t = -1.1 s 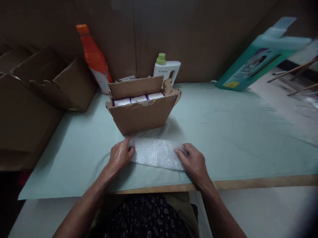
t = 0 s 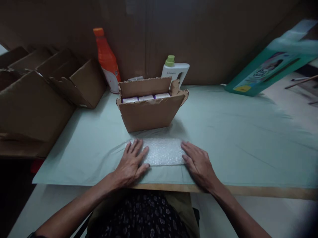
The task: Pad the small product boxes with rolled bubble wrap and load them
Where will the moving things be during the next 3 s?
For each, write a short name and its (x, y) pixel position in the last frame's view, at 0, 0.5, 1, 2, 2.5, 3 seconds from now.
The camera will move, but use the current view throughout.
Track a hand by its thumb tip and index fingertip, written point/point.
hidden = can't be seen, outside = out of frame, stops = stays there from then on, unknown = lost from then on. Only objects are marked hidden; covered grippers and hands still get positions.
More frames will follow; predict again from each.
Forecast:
wide bubble wrap sheet: (160, 151) (154, 149) (160, 159) (149, 93) (152, 95) (149, 88)
left hand: (146, 162)/(146, 146) (135, 147)/(137, 143) (134, 157)/(131, 136) (127, 92)/(126, 101) (128, 94)/(128, 96) (120, 80)/(122, 80)
right hand: (182, 154)/(179, 142) (173, 146)/(174, 143) (187, 153)/(184, 135) (174, 87)/(171, 91) (178, 85)/(172, 86) (193, 66)/(193, 80)

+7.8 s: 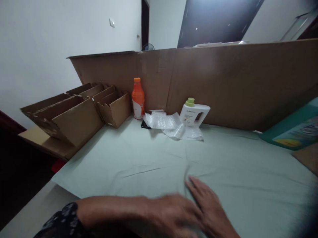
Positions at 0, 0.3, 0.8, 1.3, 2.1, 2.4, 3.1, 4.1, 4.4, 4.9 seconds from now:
cardboard box with red and pink packets: (116, 109) (116, 109) (107, 124) (105, 148) (186, 159) hidden hidden (176, 143) (175, 138) (177, 133)
short bubble wrap strip: (161, 121) (161, 121) (161, 121) (161, 121) (161, 121) (161, 121) (125, 151) (123, 152) (123, 152) (129, 149)
left hand: (195, 229)/(206, 230) (114, 109)/(111, 99) (100, 127)/(97, 131) (85, 167)/(82, 156) (139, 157)/(145, 147) (145, 130)/(144, 123) (111, 162)/(109, 163) (153, 159)/(154, 148) (154, 152)/(155, 138) (125, 162)/(128, 153)
right hand: (187, 198)/(183, 180) (158, 189)/(152, 177) (161, 187)/(155, 178) (138, 180)/(139, 155) (212, 182)/(212, 182) unknown

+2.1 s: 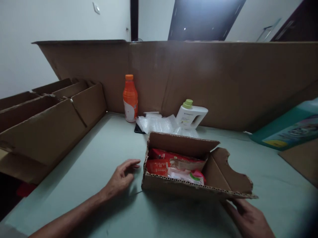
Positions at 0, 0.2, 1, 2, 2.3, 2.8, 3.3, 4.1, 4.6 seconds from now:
cardboard box with red and pink packets: (186, 169) hidden hidden (179, 155) (177, 149) (178, 142) stops
short bubble wrap strip: (157, 124) (157, 124) (116, 166) (114, 168) (114, 168) (121, 164) (126, 174) (167, 215) (162, 218)
left hand: (135, 173)/(141, 159) (140, 138)/(138, 128) (97, 188)/(95, 185) (151, 174)/(152, 159) (152, 164)/(152, 147) (116, 182)/(120, 169) (116, 201)/(121, 198) outside (149, 235)/(152, 230)

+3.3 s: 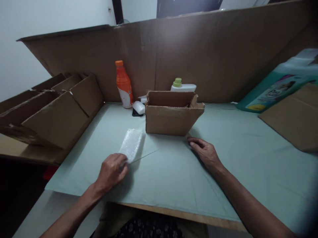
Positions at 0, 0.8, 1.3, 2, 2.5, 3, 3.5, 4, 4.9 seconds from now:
short bubble wrap strip: (131, 145) (165, 165) (161, 169) (160, 173) (162, 170) (168, 174) (229, 124) (166, 117) hidden
left hand: (126, 163)/(129, 161) (151, 203)/(160, 182) (153, 180)/(155, 178) (154, 179)/(156, 168) (146, 171)/(138, 157) (167, 172)/(157, 150) (161, 121)/(167, 121) (161, 122)/(166, 122) unknown
right hand: (189, 143)/(187, 141) (171, 191)/(164, 188) (175, 185)/(172, 173) (171, 186)/(167, 175) (169, 172)/(165, 166) (176, 179)/(170, 171) (234, 131)/(231, 123) (174, 117)/(173, 118) (188, 123)/(190, 117)

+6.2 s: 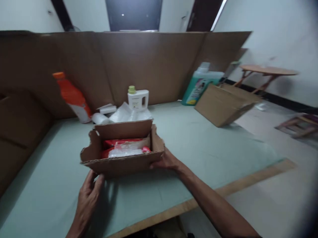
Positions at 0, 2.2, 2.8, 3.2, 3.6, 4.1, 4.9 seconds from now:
cardboard box with red and pink packets: (125, 151) hidden hidden hidden hidden (224, 131) (224, 131)
cardboard box with red snack bags: outside outside outside (31, 168) (108, 160) (115, 132) (114, 132)
long bubble wrap strip: (142, 116) (142, 116) (142, 116) (142, 116) (142, 116) (142, 116) (179, 146)
left hand: (105, 172)/(105, 166) outside outside unknown
right hand: (151, 170)/(153, 131) (133, 170)/(127, 162) (132, 169)/(127, 161) (133, 169)/(129, 162) (137, 174)/(131, 157) (147, 133)/(142, 127) (192, 161)/(191, 153)

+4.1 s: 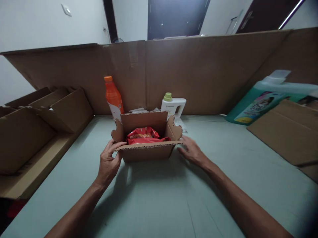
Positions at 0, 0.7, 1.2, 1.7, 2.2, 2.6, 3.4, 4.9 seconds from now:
cardboard box with red snack bags: (145, 139) (145, 139) (146, 139) (154, 146) (151, 131) stops
long bubble wrap strip: (181, 125) (221, 175) (238, 186) (238, 186) (238, 186) (228, 217) (176, 234) (151, 193)
left hand: (123, 146)/(126, 143) (123, 151)/(125, 146) (124, 157)/(108, 140) unknown
right hand: (177, 147)/(172, 139) (244, 206)/(239, 192) (200, 173)/(197, 157) (173, 163)/(171, 161) (182, 157)/(181, 148) (160, 181)/(156, 179) (196, 227)/(191, 222) (169, 229)/(170, 219)

